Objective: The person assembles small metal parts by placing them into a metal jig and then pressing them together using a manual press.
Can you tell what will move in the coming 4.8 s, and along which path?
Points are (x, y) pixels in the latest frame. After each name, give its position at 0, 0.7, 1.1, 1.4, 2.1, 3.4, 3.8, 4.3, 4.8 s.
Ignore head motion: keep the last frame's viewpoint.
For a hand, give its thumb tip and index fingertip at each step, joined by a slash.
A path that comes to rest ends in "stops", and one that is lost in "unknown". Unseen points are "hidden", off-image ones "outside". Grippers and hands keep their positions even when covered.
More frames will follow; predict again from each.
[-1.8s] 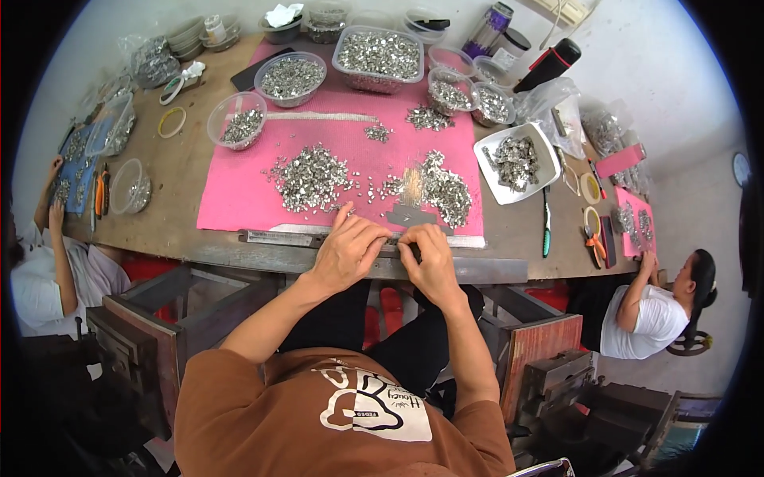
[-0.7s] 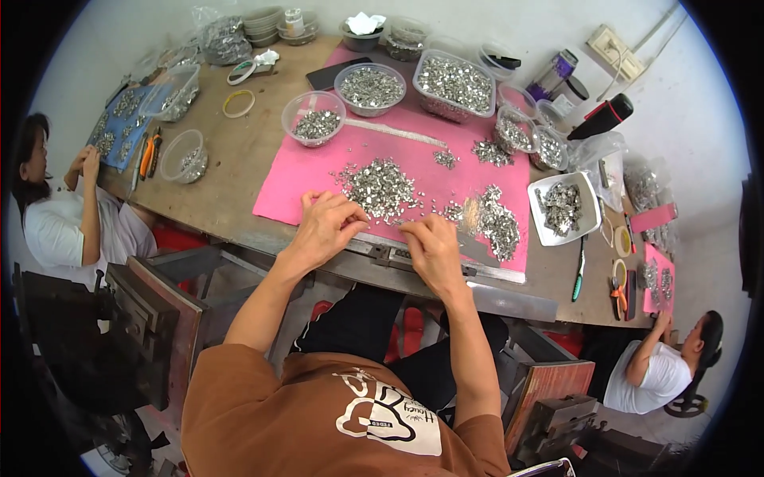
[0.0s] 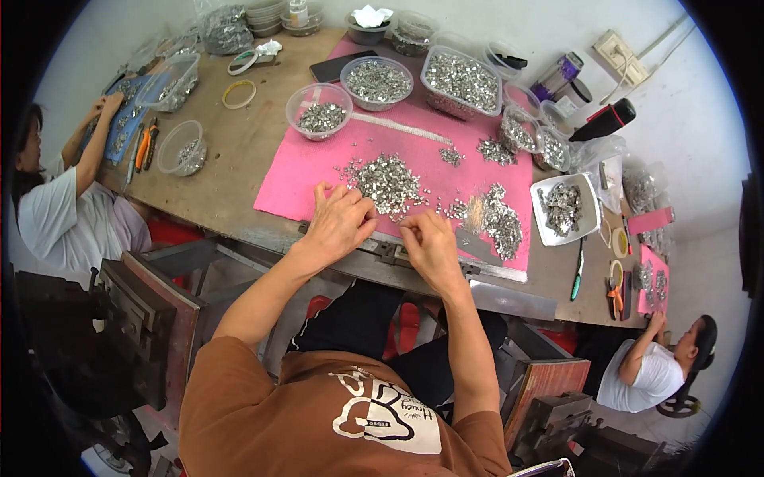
left hand: (373, 222)/(368, 217) (402, 251)/(401, 246) (402, 252)/(402, 245) (402, 250)/(403, 244) (379, 214)/(380, 207) (387, 212)/(389, 207) (385, 214)/(386, 212) stops
right hand: (402, 229)/(405, 227) (414, 255)/(416, 249) (412, 255)/(414, 247) (415, 257)/(413, 247) (414, 210)/(414, 206) (423, 221)/(425, 217) (425, 256)/(429, 252) (420, 256)/(420, 250) (404, 229)/(404, 225)

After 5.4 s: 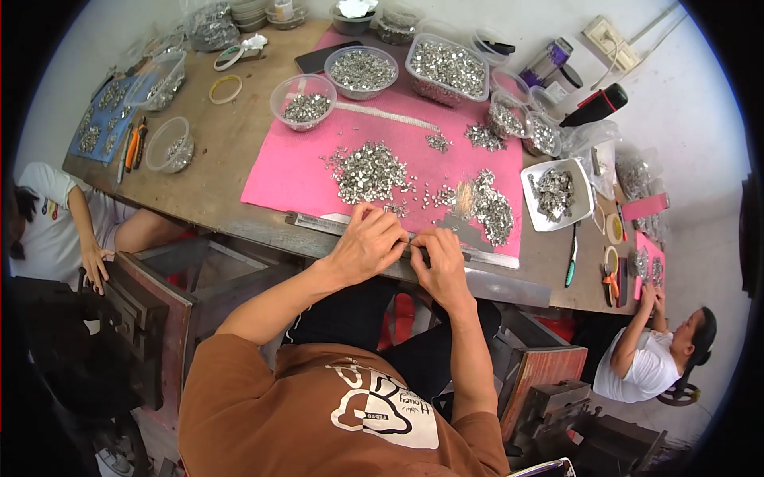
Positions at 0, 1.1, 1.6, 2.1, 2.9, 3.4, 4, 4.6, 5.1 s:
left hand: (403, 243)/(401, 240) (379, 198)/(381, 193) (381, 203)/(379, 200) (372, 204)/(372, 200) (396, 228)/(396, 224) (414, 246)/(414, 240) (390, 196)/(388, 191) (396, 200)/(390, 196) (387, 196)/(389, 196)
right hand: (416, 248)/(419, 241) (396, 197)/(401, 196) (422, 245)/(424, 240) (418, 237)/(419, 234) (427, 214)/(429, 213) (430, 228)/(430, 224) (436, 230)/(438, 226) (437, 233)/(442, 231) (441, 237)/(442, 236)

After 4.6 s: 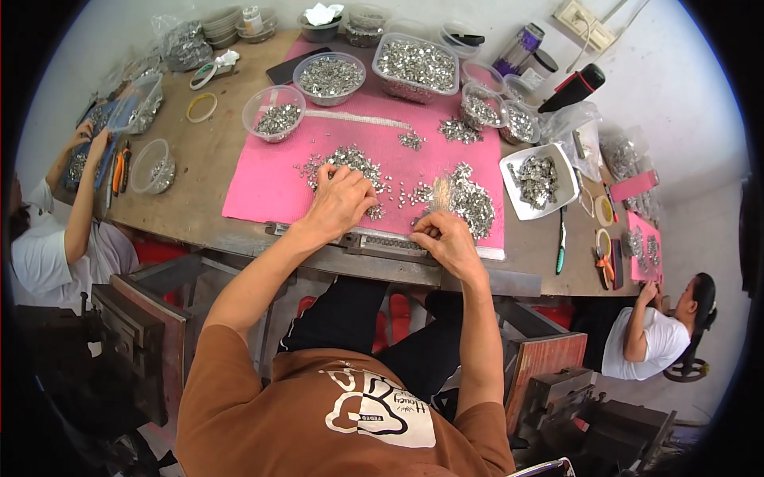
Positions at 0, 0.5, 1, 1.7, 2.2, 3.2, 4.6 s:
left hand: (374, 201)/(368, 198) (365, 199)/(367, 198) (365, 198)/(366, 195) (399, 246)/(398, 241) (398, 246)/(398, 239) (367, 266)/(365, 253) (393, 203)/(388, 196)
right hand: (417, 231)/(423, 228) (422, 235)/(423, 234) (420, 235)/(420, 230) (412, 250)/(415, 245) (422, 250)/(424, 243) unknown

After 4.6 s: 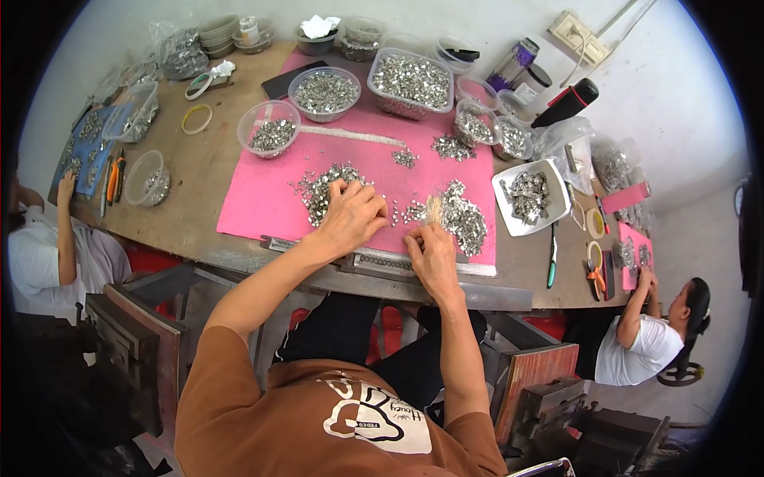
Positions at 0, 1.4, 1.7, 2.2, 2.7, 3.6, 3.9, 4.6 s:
left hand: (386, 220)/(381, 214) (391, 217)/(391, 211) (367, 248)/(367, 241) (363, 262)/(362, 253) (372, 263)/(368, 249) (386, 225)/(384, 191) (386, 268)/(392, 242) (381, 218)/(382, 214)
right hand: (408, 238)/(413, 236) (408, 235)/(412, 232) (398, 251)/(402, 248) (379, 262)/(381, 256) (416, 241)/(416, 235) (404, 233)/(405, 229) (415, 241)/(414, 233) (402, 234)/(404, 231)

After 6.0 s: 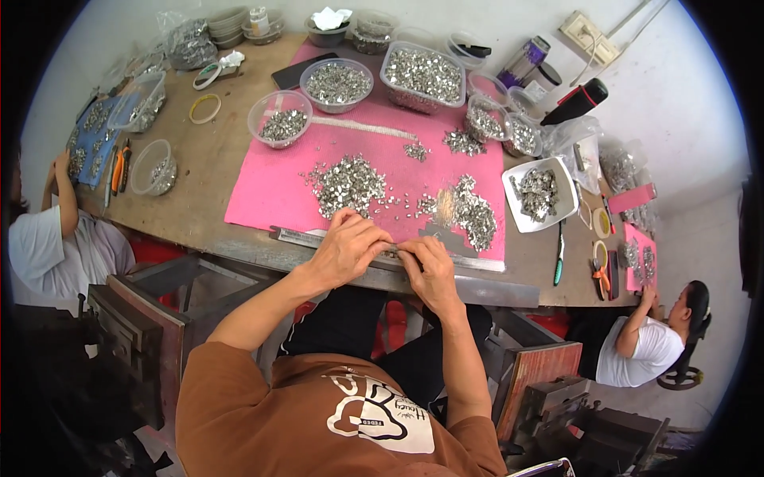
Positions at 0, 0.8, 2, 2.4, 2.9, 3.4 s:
left hand: (383, 243)/(386, 239) (393, 203)/(392, 197) (390, 196)/(390, 192) (392, 199)/(395, 193) (396, 216)/(400, 212) (397, 258)/(398, 251)
right hand: (401, 253)/(403, 248) (410, 223)/(414, 223) (424, 224)/(428, 222) unknown

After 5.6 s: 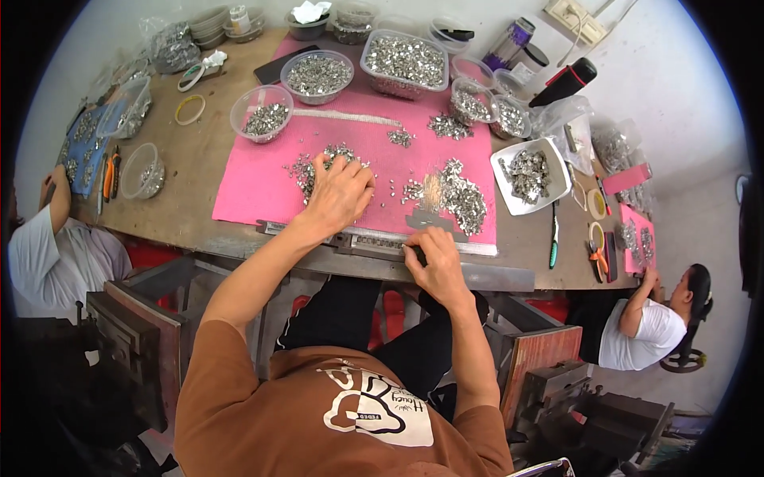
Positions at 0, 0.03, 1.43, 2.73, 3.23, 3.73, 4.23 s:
left hand: (369, 190)/(367, 185) (370, 190)/(369, 186) (395, 248)/(398, 241) (362, 243)/(360, 235) (390, 246)/(376, 223) (352, 233)/(348, 223) (286, 241)/(279, 217)
right hand: (410, 247)/(412, 243) (409, 249)/(411, 244) (415, 244)/(417, 243) (402, 250)/(403, 242) (410, 249)/(411, 240) (414, 249)/(419, 239) (370, 241)/(382, 225)

